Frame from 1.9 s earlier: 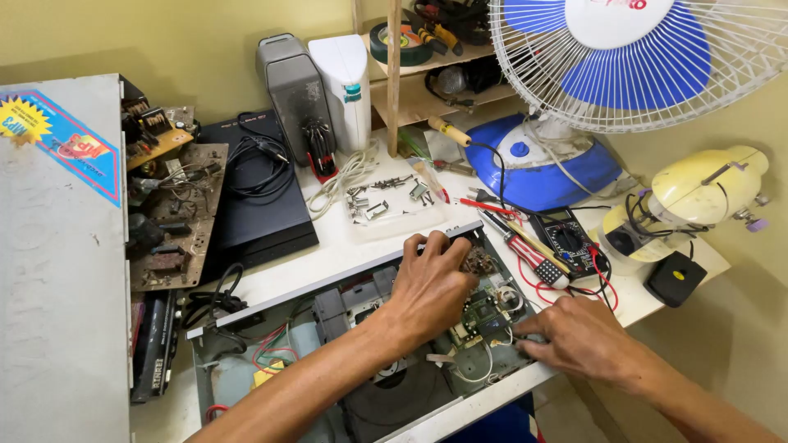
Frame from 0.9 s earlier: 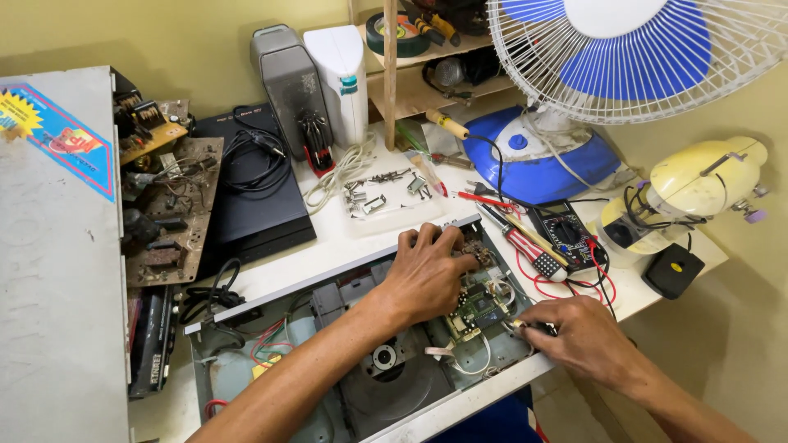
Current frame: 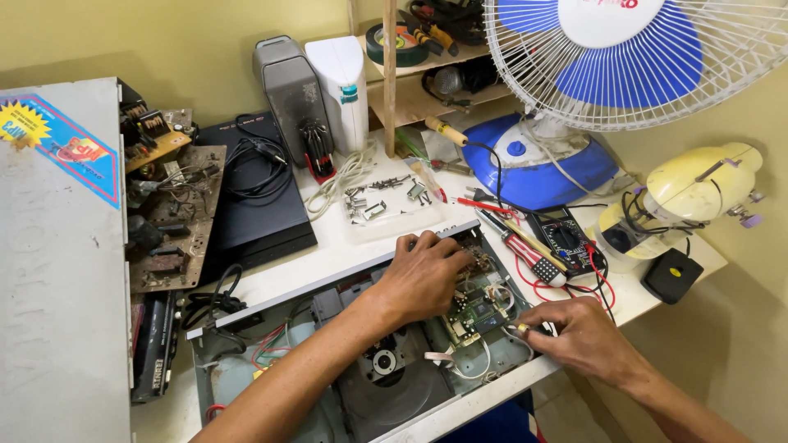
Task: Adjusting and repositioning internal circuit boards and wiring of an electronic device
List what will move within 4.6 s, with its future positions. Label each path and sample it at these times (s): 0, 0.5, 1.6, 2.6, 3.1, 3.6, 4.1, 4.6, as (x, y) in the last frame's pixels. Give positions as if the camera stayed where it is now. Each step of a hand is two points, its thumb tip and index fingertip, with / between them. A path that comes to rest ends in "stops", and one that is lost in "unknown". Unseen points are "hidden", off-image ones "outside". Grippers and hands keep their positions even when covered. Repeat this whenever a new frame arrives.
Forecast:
brown circuit board: (474, 260) (454, 261) (454, 261) (454, 261) (452, 260) stops
white wire bundle with connector: (499, 295) (458, 288) (445, 280) (449, 274) (436, 274) (448, 281) stops
left hand: (445, 280)/(470, 261) (426, 285)/(439, 291) (407, 306)/(422, 316) (395, 324)/(439, 289) (403, 310)/(437, 306) (399, 309)/(447, 287) (397, 308)/(443, 290) (403, 311)/(441, 264)
right hand: (522, 334)/(515, 329) (498, 311)/(490, 296) (462, 295)/(458, 271) (459, 266)/(458, 262) (448, 270)/(430, 259) (466, 267)/(458, 262) (460, 276)/(458, 276) (462, 281)/(458, 273)

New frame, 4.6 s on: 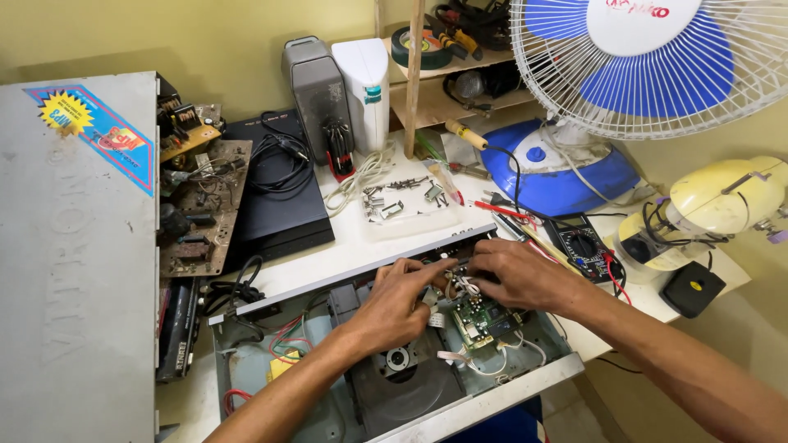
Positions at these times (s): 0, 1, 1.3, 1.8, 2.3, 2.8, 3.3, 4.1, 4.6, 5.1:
left hand: (417, 310)/(457, 265) (417, 310)/(461, 274) (419, 312)/(460, 272) (418, 313)/(460, 271) (416, 313)/(454, 265) (417, 315)/(452, 250) (418, 315)/(451, 249) (416, 315)/(455, 255) (414, 318)/(464, 272) (415, 316)/(453, 306)
right hand: (476, 283)/(473, 276) (475, 279)/(480, 280) (473, 279)/(478, 280) (471, 277)/(475, 279) (472, 281)/(472, 278) (477, 284)/(479, 280) (473, 280)/(474, 279) (474, 277)/(473, 276) (477, 276)/(478, 272) (465, 260)/(462, 257)

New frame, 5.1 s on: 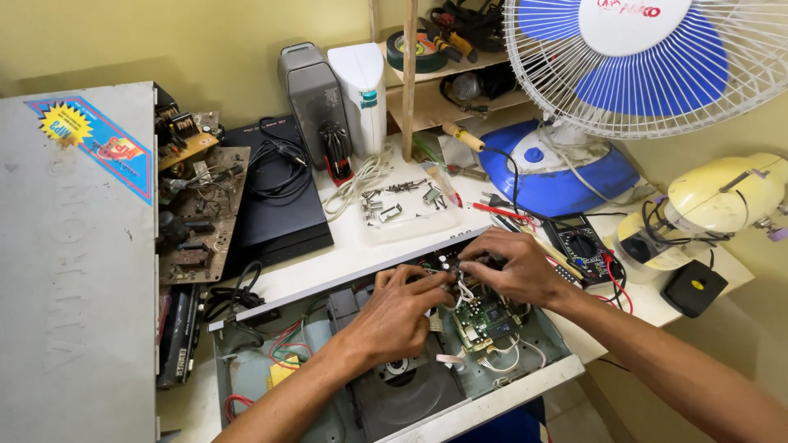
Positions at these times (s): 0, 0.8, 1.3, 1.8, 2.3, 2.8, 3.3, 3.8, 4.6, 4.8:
left hand: (412, 319)/(450, 309) (408, 314)/(449, 312) (415, 325)/(454, 319) (419, 326)/(454, 325) (421, 327)/(455, 324) (424, 326)/(459, 308) (422, 327)/(458, 302) (421, 326)/(452, 315) (422, 328)/(448, 309) (424, 328)/(447, 311)
right hand: (462, 263)/(458, 260) (480, 301)/(458, 293) (475, 311)/(468, 299) (474, 292)/(465, 277) (460, 309)/(455, 307) (479, 313)/(470, 301) (472, 273)/(453, 267) (463, 282)/(460, 278) (460, 282)/(463, 281) (461, 287)/(461, 286)

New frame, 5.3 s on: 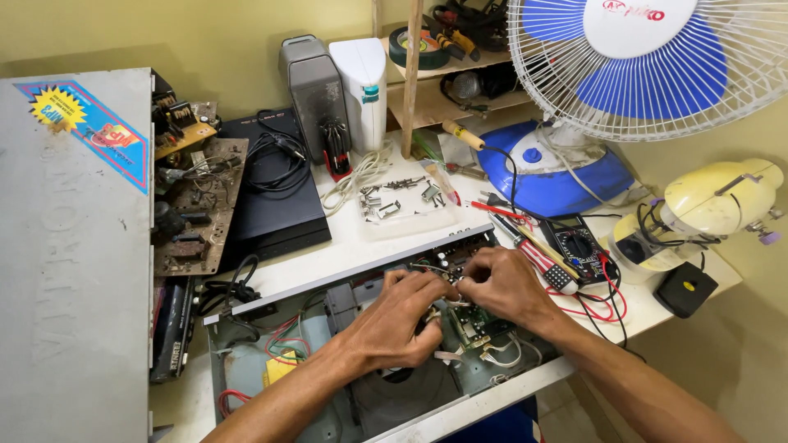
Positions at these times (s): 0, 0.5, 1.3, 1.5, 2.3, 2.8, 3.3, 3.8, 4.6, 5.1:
left hand: (434, 326)/(455, 302) (440, 309)/(443, 302) (426, 308)/(424, 300) (426, 308)/(423, 301) (427, 312)/(426, 304) (427, 313)/(424, 304) (429, 315)/(425, 304) (433, 318)/(439, 297) stops

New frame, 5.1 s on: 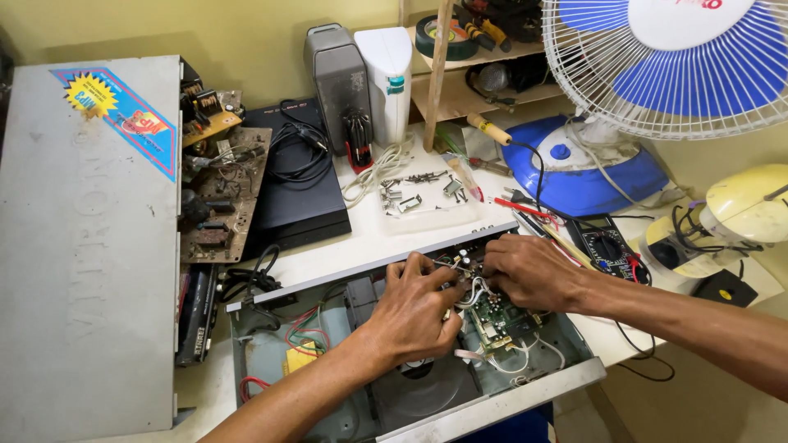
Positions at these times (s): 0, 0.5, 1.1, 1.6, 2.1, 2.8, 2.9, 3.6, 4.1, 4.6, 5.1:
white wire bundle with connector: (475, 290) (470, 296) (477, 291) (482, 287) (479, 289) (490, 285) (494, 289) (508, 284) (481, 294) (482, 285) (491, 279)
left hand: (453, 317)/(461, 292) (450, 318)/(459, 299) (452, 316)/(462, 293) (460, 298)/(470, 285) (459, 273)/(468, 268) (458, 269)/(469, 266) (460, 272)/(469, 270) (464, 277)/(464, 270) (431, 260)/(429, 255) (431, 262)/(442, 271) (432, 263)/(443, 269)
right hand: (497, 276)/(494, 280) (488, 274)/(477, 272) (501, 279)/(491, 270) (489, 287)/(485, 281) (486, 300)/(473, 262) (499, 298)/(492, 278) (492, 302)/(493, 280) (488, 284)/(501, 287) (498, 288)/(482, 284) (476, 299)/(488, 297) (493, 281)/(473, 260)

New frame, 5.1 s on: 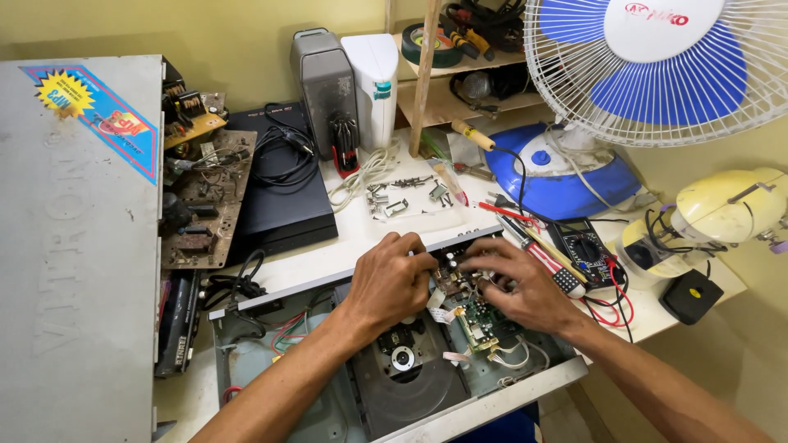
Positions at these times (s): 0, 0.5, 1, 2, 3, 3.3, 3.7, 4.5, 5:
left hand: (422, 267)/(432, 272) (459, 293)/(450, 278) (463, 326)/(456, 283) (461, 316)/(437, 309) (453, 312)/(438, 308) (453, 313)/(442, 306) (452, 311)/(451, 296) (445, 308)/(453, 301) (468, 322)/(464, 326)
right hand: (481, 284)/(462, 264) (478, 287)/(467, 275) (471, 292)/(473, 278) (468, 287)/(467, 286) (466, 289)/(474, 286) (481, 288)/(474, 281) (484, 295)/(475, 282) (477, 272)/(467, 260) (471, 277)/(459, 265)

